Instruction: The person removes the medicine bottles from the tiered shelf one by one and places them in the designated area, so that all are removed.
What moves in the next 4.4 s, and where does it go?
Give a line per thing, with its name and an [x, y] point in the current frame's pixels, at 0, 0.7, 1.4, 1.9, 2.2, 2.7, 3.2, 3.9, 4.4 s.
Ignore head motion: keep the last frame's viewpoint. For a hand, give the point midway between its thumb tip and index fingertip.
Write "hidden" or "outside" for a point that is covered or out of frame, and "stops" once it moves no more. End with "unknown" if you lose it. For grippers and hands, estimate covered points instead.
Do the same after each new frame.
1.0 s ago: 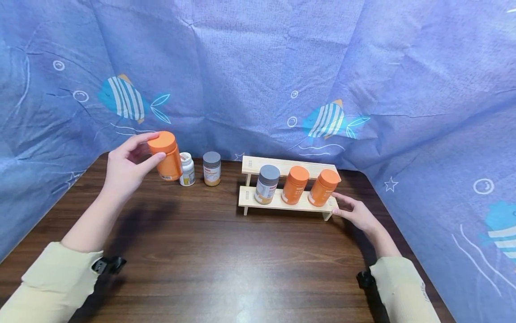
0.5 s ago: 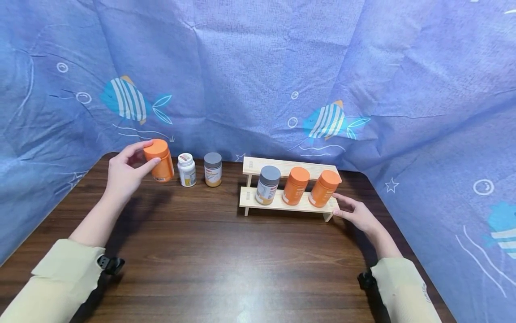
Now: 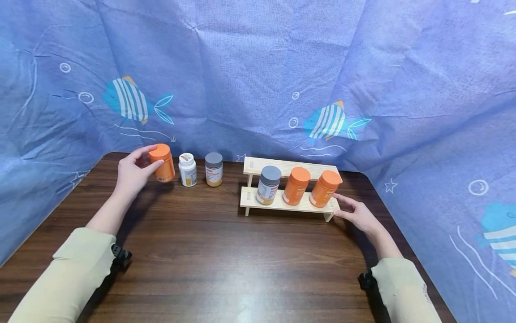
left hand: [156, 153] [156, 157] [155, 155] [160, 152] [174, 152] [199, 155] [224, 158] [257, 166] [267, 171]

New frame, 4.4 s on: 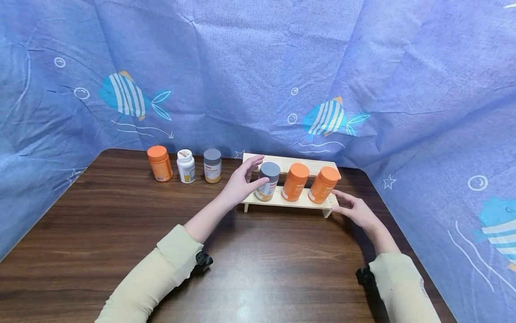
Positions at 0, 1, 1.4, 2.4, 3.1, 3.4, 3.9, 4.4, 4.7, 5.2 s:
gray-capped medicine bottle: [268, 181] [268, 181] [265, 184] [239, 183] [217, 182] [213, 182] [211, 184] stops
left hand: [266, 168] [270, 172] [268, 173] [238, 171] [215, 171] [211, 172] [209, 174] [209, 176] [209, 175] [210, 166]

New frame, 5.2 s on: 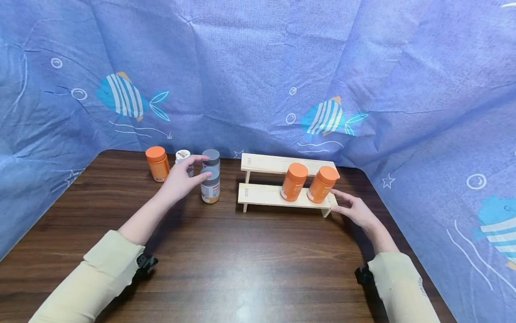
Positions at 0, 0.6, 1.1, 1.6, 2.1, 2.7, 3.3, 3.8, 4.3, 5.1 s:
orange medicine bottle: [294, 182] [294, 182] [294, 182] [294, 182] [294, 182] [294, 182] [295, 182] [294, 182] [292, 180] [281, 183]
left hand: [208, 166] [233, 163] [254, 164] [273, 165] [286, 168] [295, 171] [298, 173] [297, 172] [296, 170] [283, 172]

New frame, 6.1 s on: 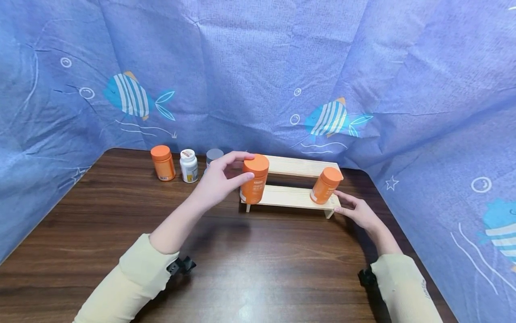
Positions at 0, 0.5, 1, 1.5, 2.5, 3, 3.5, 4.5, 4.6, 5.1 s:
orange medicine bottle: [254, 179] [232, 178] [211, 176] [194, 178] [186, 180] stops
left hand: [254, 167] [230, 167] [206, 166] [189, 170] [179, 172] [180, 174] [179, 175] [202, 159] [206, 157] [233, 149]

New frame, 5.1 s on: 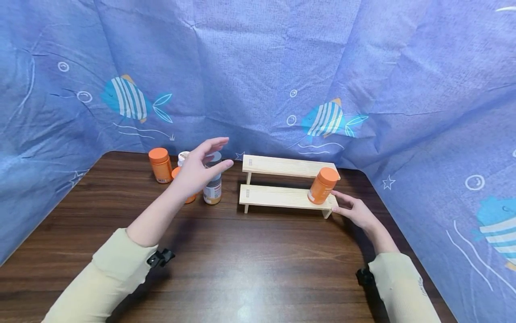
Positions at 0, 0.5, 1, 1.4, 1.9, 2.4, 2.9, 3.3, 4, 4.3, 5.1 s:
orange medicine bottle: [323, 186] [323, 186] [323, 186] [323, 186] [323, 186] [323, 185] [324, 185] [324, 186] [316, 187] [312, 187] [300, 189]
left hand: [229, 150] [259, 149] [289, 157] [306, 161] [322, 169] [328, 178] [329, 178] [328, 178] [320, 180] [316, 179] [304, 180]

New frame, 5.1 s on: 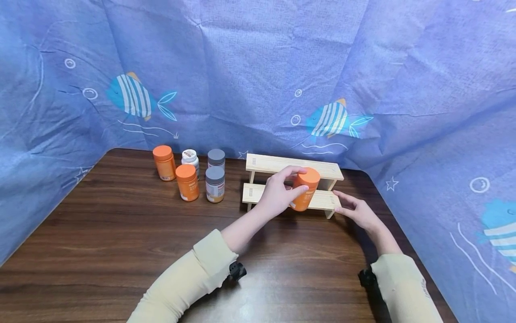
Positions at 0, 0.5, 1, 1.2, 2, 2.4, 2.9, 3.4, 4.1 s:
orange medicine bottle: [304, 189] [293, 189] [276, 186] [269, 184] [223, 177] [199, 175] [170, 173] [159, 177] [159, 179]
left hand: [309, 180] [296, 179] [277, 176] [269, 174] [216, 164] [191, 162] [160, 164] [149, 170] [149, 172]

